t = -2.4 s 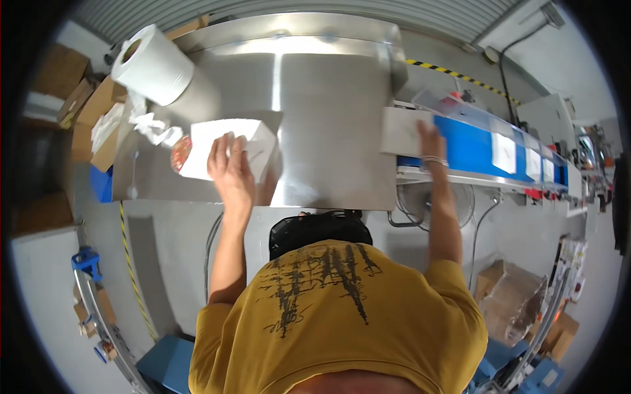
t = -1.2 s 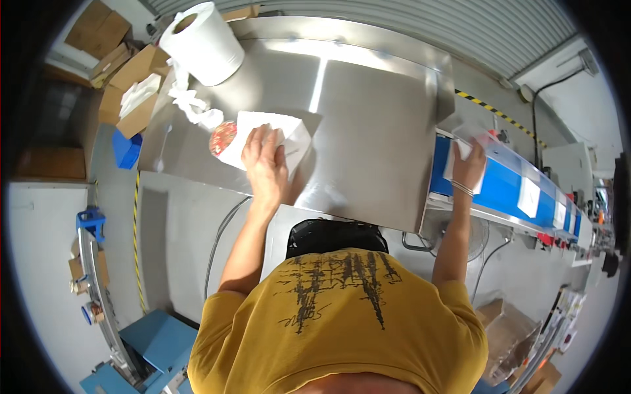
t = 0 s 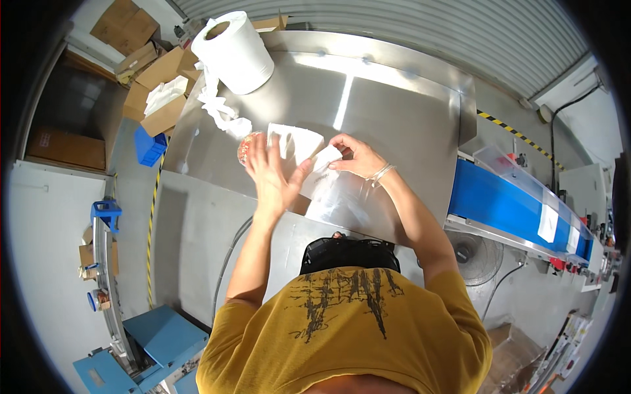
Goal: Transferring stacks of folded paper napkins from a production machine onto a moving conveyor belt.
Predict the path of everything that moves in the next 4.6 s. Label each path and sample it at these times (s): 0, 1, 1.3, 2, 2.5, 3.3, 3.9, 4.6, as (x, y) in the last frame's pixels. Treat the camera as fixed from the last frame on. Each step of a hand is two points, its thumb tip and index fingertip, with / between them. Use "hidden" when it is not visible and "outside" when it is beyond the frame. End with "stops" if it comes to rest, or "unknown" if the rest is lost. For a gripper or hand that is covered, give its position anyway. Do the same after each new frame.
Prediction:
small stack of white napkins: hidden hidden hidden hidden hidden (422, 202) (518, 212) (518, 212)
stack of folded white napkins: (301, 158) (387, 205) (391, 204) (393, 202) (390, 199) stops
can with red floral lid: (247, 150) (356, 185) (347, 185) stops
left hand: (310, 167)/(279, 138) (383, 195)/(358, 168) (415, 226)/(413, 200) (403, 221)/(415, 208) (400, 218)/(411, 204) (405, 217)/(408, 202) (393, 211)/(401, 195) (388, 207)/(389, 191)
right hand: (331, 166)/(330, 148) (404, 208)/(406, 186) (420, 212)/(423, 182) (420, 212)/(420, 190) (420, 208)/(420, 187) (416, 205)/(414, 188) (482, 190)/(496, 178) (475, 188)/(476, 185)

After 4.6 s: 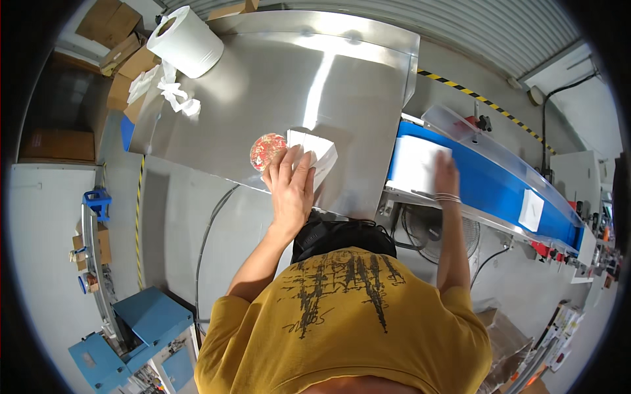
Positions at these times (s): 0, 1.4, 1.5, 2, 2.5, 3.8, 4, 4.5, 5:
small stack of white napkins: (419, 165) (553, 224) (553, 224) (553, 224) hidden hidden hidden hidden hidden
small stack of white napkins: hidden hidden hidden (286, 150) (353, 160) (577, 247) stops
stack of folded white napkins: (310, 160) (299, 156) (297, 158) (283, 151) (304, 147) (458, 185) (502, 184) (552, 227) (552, 227)
left hand: (309, 172)/(306, 155) (298, 172)/(301, 157) (299, 172)/(302, 156) (299, 173)/(304, 160) (296, 162)/(289, 144) (381, 179)/(378, 164) (366, 181)/(364, 168) (353, 180)/(352, 169) (355, 189)/(363, 175)
right hand: (433, 157)/(436, 154) (373, 156)/(376, 131) (335, 158)/(332, 132) (322, 160)/(315, 140) (370, 157)/(370, 144) (449, 166)/(452, 162) (505, 177)/(509, 179) (476, 207)/(491, 203) (386, 241)/(389, 240)

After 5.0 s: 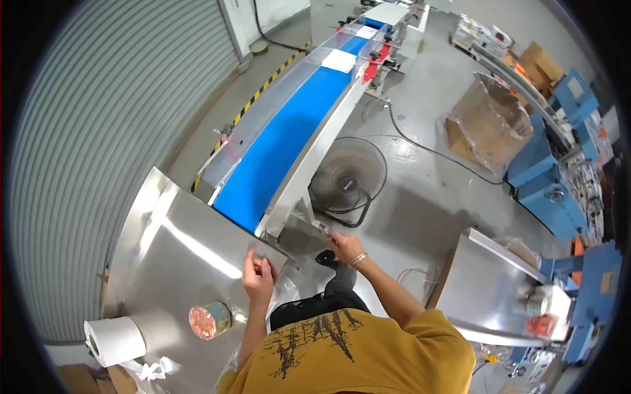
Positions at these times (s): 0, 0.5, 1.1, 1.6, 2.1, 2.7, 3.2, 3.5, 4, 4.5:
left hand: (262, 261)/(252, 251) (223, 278)/(206, 269) (421, 342)/(427, 327) outside/(462, 393) (485, 371)/(490, 365) (478, 367)/(480, 355) (487, 377)/(490, 366) (482, 377)/(483, 371) (516, 335)/(519, 331) (507, 316)/(507, 311)
right hand: (330, 241)/(330, 237) (346, 315)/(349, 310) (373, 389)/(374, 387) outside (400, 391)/(397, 388) (438, 383)/(436, 380) (449, 392)/(445, 393) (456, 383)/(456, 381) (524, 354)/(524, 351) (534, 312)/(540, 310)

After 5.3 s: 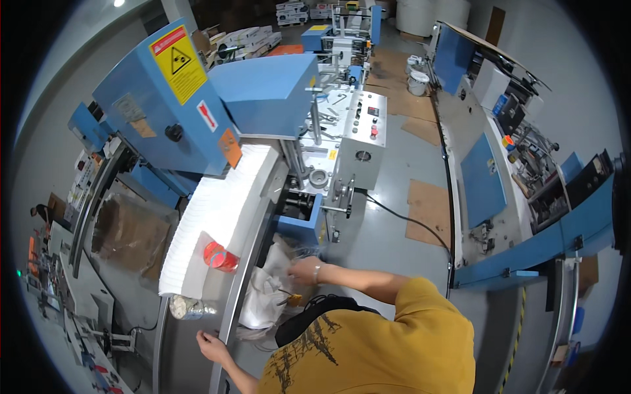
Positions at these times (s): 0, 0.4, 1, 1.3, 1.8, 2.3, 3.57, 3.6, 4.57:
long row of folded white napkins: (189, 238) (189, 238) (189, 238) (189, 238) (189, 238) (189, 238) (189, 251) (189, 250) (199, 246)
left hand: (204, 335)/(199, 332) (199, 336)/(196, 336) (198, 338)/(193, 337) (199, 336)/(198, 338) (201, 334)/(200, 335) (208, 330)/(202, 332) (171, 278)/(179, 278) (172, 277)/(179, 276) (178, 278)/(181, 281)
right hand: (295, 282)/(294, 276) (364, 297)/(366, 293) (359, 298)/(363, 296) (357, 302)/(359, 300) (357, 302)/(360, 301) (368, 302)/(370, 300) (201, 245)/(202, 243) (205, 234)/(206, 231) (214, 179)/(215, 177)

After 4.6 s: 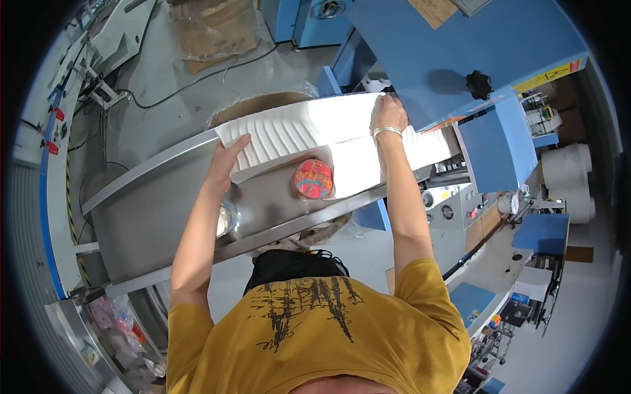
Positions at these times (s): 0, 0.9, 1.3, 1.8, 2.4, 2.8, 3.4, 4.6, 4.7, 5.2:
long row of folded white napkins: (301, 130) (297, 131) (293, 128) (217, 154) (157, 196) (131, 235) (177, 207) (236, 148) (231, 148) (175, 194)
can with pale metallic top: (226, 219) (226, 219) (226, 219) (226, 219) (226, 219) (226, 219) (266, 154) (346, 115) stops
left hand: (247, 136)/(240, 133) (246, 135)/(230, 133) (256, 130)/(236, 127) (172, 163)/(171, 154) (119, 211)/(121, 200) (102, 240)/(104, 231) (137, 226)/(135, 215) (182, 158)/(190, 155) (181, 161)/(187, 156) (128, 205)/(136, 200)
right hand: (383, 101)/(384, 99) (360, 102)/(373, 110) (342, 103)/(363, 109) (256, 118)/(282, 113) (180, 160)/(206, 153) (152, 231)/(187, 194) (197, 170)/(233, 158) (270, 108)/(305, 101) (269, 109)/(301, 106) (200, 154)/(227, 158)

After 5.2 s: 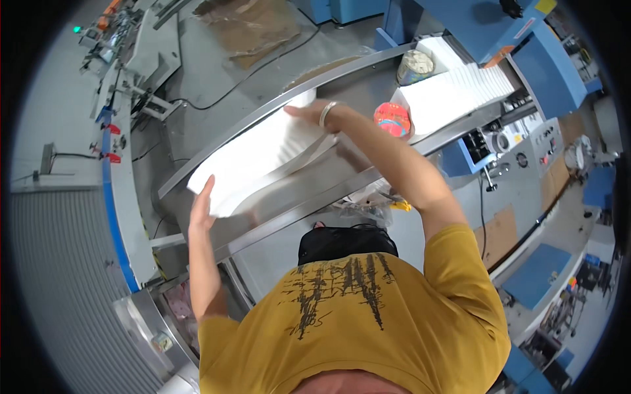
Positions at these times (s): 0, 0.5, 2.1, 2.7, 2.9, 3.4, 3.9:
long row of folded white napkins: (260, 156) (253, 179) (151, 308) (159, 337) (161, 337) (165, 343) (165, 342)
can with red floral lid: (162, 342) (162, 342) (162, 342) (172, 376) (173, 380) stops
left hand: (210, 178)/(217, 176) (206, 198)/(208, 193) (153, 326)/(151, 321) (163, 355)/(172, 353) (165, 358)/(175, 361) (174, 364)/(182, 372) (176, 364)/(184, 371)
right hand: (283, 111)/(307, 118) (292, 154)/(328, 129) (148, 295)/(139, 274) (145, 323)/(139, 309) (145, 321)/(140, 307) (150, 329)/(145, 313) (149, 323)/(145, 307)

